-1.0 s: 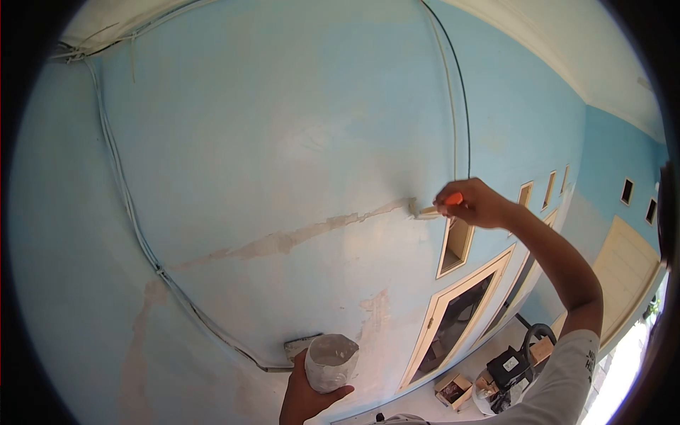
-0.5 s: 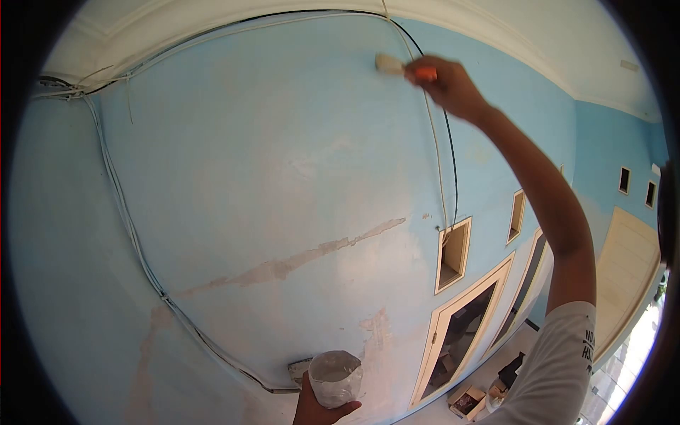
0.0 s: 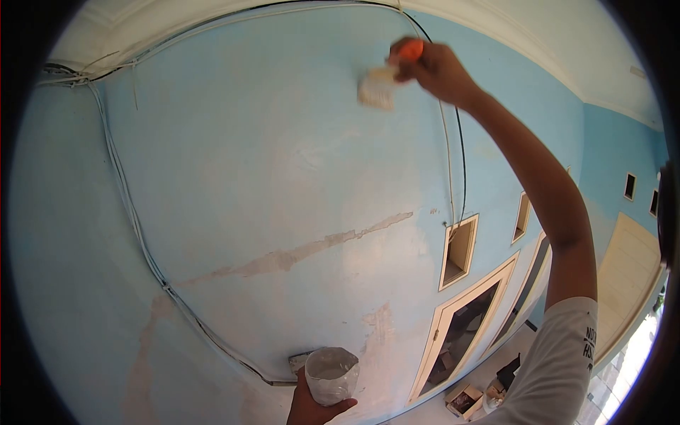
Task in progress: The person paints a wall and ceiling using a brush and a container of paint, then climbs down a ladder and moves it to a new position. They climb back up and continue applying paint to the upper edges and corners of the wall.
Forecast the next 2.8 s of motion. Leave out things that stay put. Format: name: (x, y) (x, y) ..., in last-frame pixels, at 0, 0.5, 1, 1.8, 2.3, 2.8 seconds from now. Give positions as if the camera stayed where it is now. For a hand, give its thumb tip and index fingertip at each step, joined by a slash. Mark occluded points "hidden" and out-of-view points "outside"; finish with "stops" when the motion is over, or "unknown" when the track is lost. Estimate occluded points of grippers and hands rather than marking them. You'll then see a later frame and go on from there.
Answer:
paintbrush with orange handle: (391, 72) (403, 191) (358, 11) (268, 1) (269, 270) (256, 126)
translucent plastic paint cup: (331, 375) (328, 379) (328, 374) (309, 382) (283, 389) (285, 389)
left hand: (358, 403)/(314, 358) (352, 408)/(314, 363) (353, 402)/(313, 359) (335, 410)/(291, 365) (308, 414)/(269, 377) (311, 415)/(270, 376)
right hand: (398, 59)/(395, 58) (414, 204)/(408, 198) (364, 11)/(366, 10) (270, 0)/outside (281, 277)/(272, 275) (271, 152)/(262, 146)

